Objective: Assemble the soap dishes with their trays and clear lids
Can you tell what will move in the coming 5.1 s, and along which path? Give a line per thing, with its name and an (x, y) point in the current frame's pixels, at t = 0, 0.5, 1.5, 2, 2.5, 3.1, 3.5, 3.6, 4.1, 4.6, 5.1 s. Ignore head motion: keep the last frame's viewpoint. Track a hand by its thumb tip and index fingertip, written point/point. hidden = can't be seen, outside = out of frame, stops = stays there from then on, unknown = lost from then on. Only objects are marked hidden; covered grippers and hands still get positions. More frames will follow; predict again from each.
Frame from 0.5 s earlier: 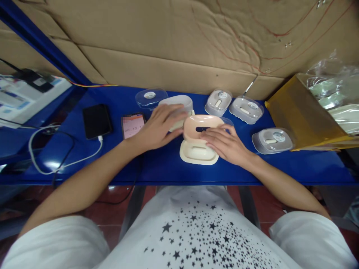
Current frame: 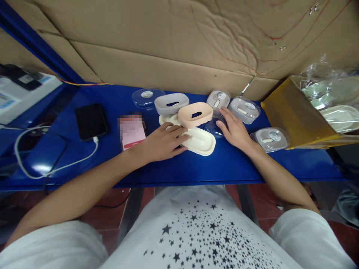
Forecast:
clear lid with sticker: (214, 124) (183, 119) stops
cream soap tray: (198, 140) (185, 142) (167, 127) (160, 128) stops
grey slotted soap dish: (217, 103) (217, 106) (214, 130) (213, 120) (213, 124) stops
clear lid with sticker: (245, 107) (245, 107) (245, 107) (245, 107) (244, 108) (241, 115) (247, 105) stops
grey scalloped soap dish: (243, 111) (243, 111) (243, 111) (243, 111) (242, 112) (239, 120) (234, 122) (233, 120) (246, 107) (227, 102) (227, 102)
clear lid with sticker: (271, 137) (271, 137) (271, 137) (271, 137) (271, 137) (271, 137) (271, 137) (271, 137) (271, 137) (263, 136) (267, 121)
left hand: (185, 145)/(188, 139) (194, 159)/(205, 149) (181, 135)/(186, 127) (185, 141)/(191, 134) (186, 147)/(192, 140) stops
right hand: (218, 122)/(216, 110) (220, 121)/(216, 108) (230, 117)/(223, 114) (217, 129)/(213, 120) (243, 116)/(248, 99) (244, 117)/(246, 107) (237, 121)/(236, 117) (233, 129)/(230, 121) (254, 109)/(253, 100) (264, 149)/(261, 129) (267, 129)/(265, 122)

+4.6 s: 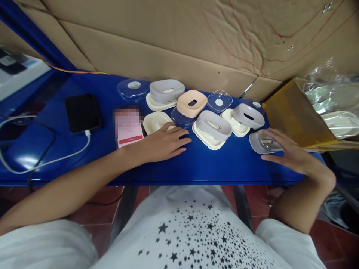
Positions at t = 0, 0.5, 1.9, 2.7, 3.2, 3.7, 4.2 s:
peach slotted soap dish: (192, 103) (192, 103) (185, 109) (171, 91) (171, 94) stops
cream soap tray: (159, 124) (159, 124) (159, 124) (159, 124) (164, 138) (172, 141) (182, 146)
grey slotted soap dish: (214, 126) (214, 126) (214, 126) (209, 135) (252, 101) (256, 108) (256, 108)
cream soap tray: (209, 140) (209, 140) (209, 140) (209, 140) (209, 140) (203, 139) (219, 126)
clear lid with sticker: (267, 139) (271, 124) hidden (264, 134) stops
grey scalloped soap dish: (265, 143) (265, 143) (254, 113) (268, 118) stops
left hand: (184, 147)/(189, 142) (184, 146)/(190, 142) (185, 147)/(191, 141) (175, 122)/(176, 103) (177, 125)/(174, 122) (159, 129)/(163, 127) (174, 125)/(177, 115)
right hand: (263, 151)/(261, 131) (268, 131)/(266, 123) (248, 112)/(252, 111) (212, 151)/(206, 135) (248, 114)/(249, 106) (210, 150)/(205, 141) (217, 143)/(210, 135)

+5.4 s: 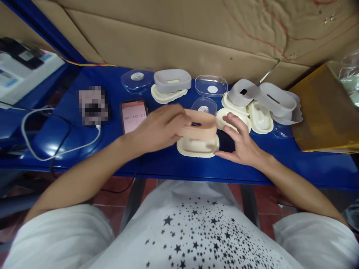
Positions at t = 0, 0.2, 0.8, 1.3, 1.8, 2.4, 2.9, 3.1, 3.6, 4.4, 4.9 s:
clear lid with sticker: (204, 108) (204, 108) (204, 108) (204, 108) (204, 109) (185, 110) (204, 130) (202, 129) (202, 127) (201, 127) (197, 128)
peach slotted soap dish: (197, 124) (200, 133) (201, 140) (201, 140) (197, 143) (199, 140) (203, 135) (202, 134) (201, 132) (200, 132) (196, 132)
cream soap tray: (197, 146) (199, 150) (201, 155) hidden hidden hidden hidden hidden hidden hidden hidden
left hand: (180, 123)/(187, 123) (190, 136)/(200, 137) (190, 153)/(198, 141) (195, 151)/(199, 139) (195, 135)/(204, 120) (187, 125)/(188, 106) (201, 149)/(211, 129) (196, 148)/(208, 130) (195, 150)/(197, 126) (199, 146)/(205, 122) (169, 104)/(170, 91)
right hand: (214, 155)/(222, 129) (212, 158)/(206, 138) (208, 162)/(203, 149) (209, 162)/(201, 149) (210, 163)/(201, 148) (211, 154)/(200, 143) (215, 146)/(211, 123) (216, 145)/(210, 125) (218, 142)/(208, 127) (214, 144)/(209, 128) (212, 146)/(202, 135)

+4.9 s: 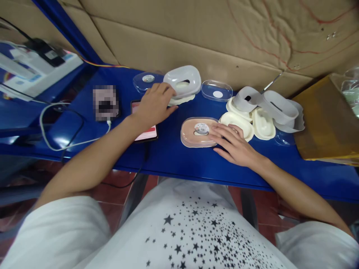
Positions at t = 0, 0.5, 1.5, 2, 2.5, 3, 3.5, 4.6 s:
grey slotted soap dish: (183, 81) (188, 99) (175, 83) stops
clear lid with sticker: (201, 129) (201, 129) (189, 102) stops
peach slotted soap dish: (200, 134) (200, 133) (190, 108) stops
cream soap tray: (237, 126) (237, 126) (223, 130) (215, 131) (216, 132) (215, 131) (216, 132) (202, 137)
cream scalloped soap tray: (236, 109) (236, 109) (236, 109) (236, 109) (236, 109) (236, 109) (236, 109) (229, 123)
black power bank: (105, 103) (105, 103) (105, 103) (105, 103) (106, 105) (111, 104) (112, 103) (111, 98)
left hand: (176, 106)/(177, 93) (182, 108)/(182, 98) (186, 116)/(194, 106) (195, 134)/(198, 127) (134, 101)/(109, 84) (139, 93)/(118, 78) (134, 87)/(122, 75) (197, 149)/(199, 146)
right hand: (215, 148)/(206, 136) (215, 149)/(207, 134) (225, 145)/(219, 135) (223, 144)/(215, 133) (223, 145)/(217, 134) (223, 144)/(217, 133) (227, 140)/(221, 126) (230, 134)/(223, 128)

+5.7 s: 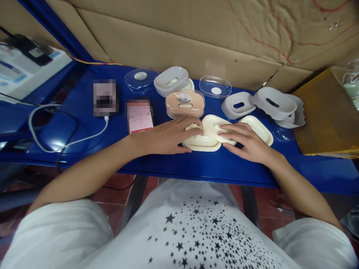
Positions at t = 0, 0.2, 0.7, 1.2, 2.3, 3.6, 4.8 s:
grey slotted soap dish: (274, 103) (274, 103) (274, 103) (278, 99) (206, 139) (193, 140) (197, 123)
cream soap tray: (201, 140) (201, 139) (197, 146) (196, 147) (197, 153) (196, 155) (198, 136)
grey scalloped soap dish: (238, 105) (238, 105) (238, 105) (238, 105) (238, 105) (238, 105) (248, 102)
left hand: (189, 147)/(202, 135) (191, 147)/(204, 130) (185, 159)/(183, 150) (186, 157)/(195, 144) (196, 155)/(209, 127) (189, 158)/(197, 123) (190, 136)/(198, 121)
right hand: (224, 144)/(216, 137) (223, 144)/(215, 137) (239, 123)/(230, 110) (247, 118)/(240, 109) (207, 154)/(195, 146) (208, 156)/(199, 142) (243, 116)/(242, 109)

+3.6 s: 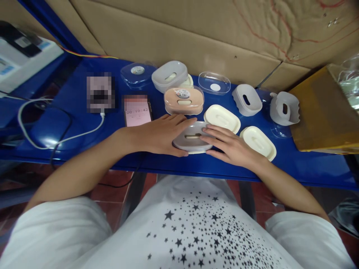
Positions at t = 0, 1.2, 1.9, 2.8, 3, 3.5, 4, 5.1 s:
grey slotted soap dish: (169, 75) (169, 75) (169, 75) (169, 75) (169, 75) (169, 75) (163, 72) (182, 82)
clear lid with sticker: (183, 96) (183, 96) (183, 96) (183, 96) (183, 96) (187, 90) (197, 99) (197, 99)
peach slotted soap dish: (184, 102) (184, 102) (184, 102) (184, 102) (184, 102) (188, 97) (197, 104) (197, 104)
clear lid with sticker: (214, 83) (214, 83) (214, 83) (214, 83) (214, 83) (213, 82) (220, 89) (236, 115)
grey slotted soap dish: (192, 137) (196, 119) (196, 120) (208, 127) (218, 134) (217, 135) (217, 135) (215, 137)
cream soap tray: (195, 152) (197, 133) (197, 133) (209, 140) (217, 148) (217, 149) (217, 149) (214, 151)
grey scalloped soap dish: (247, 99) (248, 98) (228, 115) (242, 108) (247, 105) (257, 101) stops
left hand: (188, 154)/(196, 119) (189, 132)/(197, 118) (186, 132)/(194, 120) (194, 140)/(203, 135) (195, 139)/(209, 134) (182, 110)/(189, 95) (166, 96)/(167, 75) (172, 93)/(176, 85)
right hand: (207, 153)/(198, 139) (242, 113)/(241, 105) (230, 133)/(229, 128) (240, 118)/(239, 109) (245, 115)/(243, 107) (222, 103)/(215, 88) (228, 105)/(221, 104) (214, 141)/(206, 133)

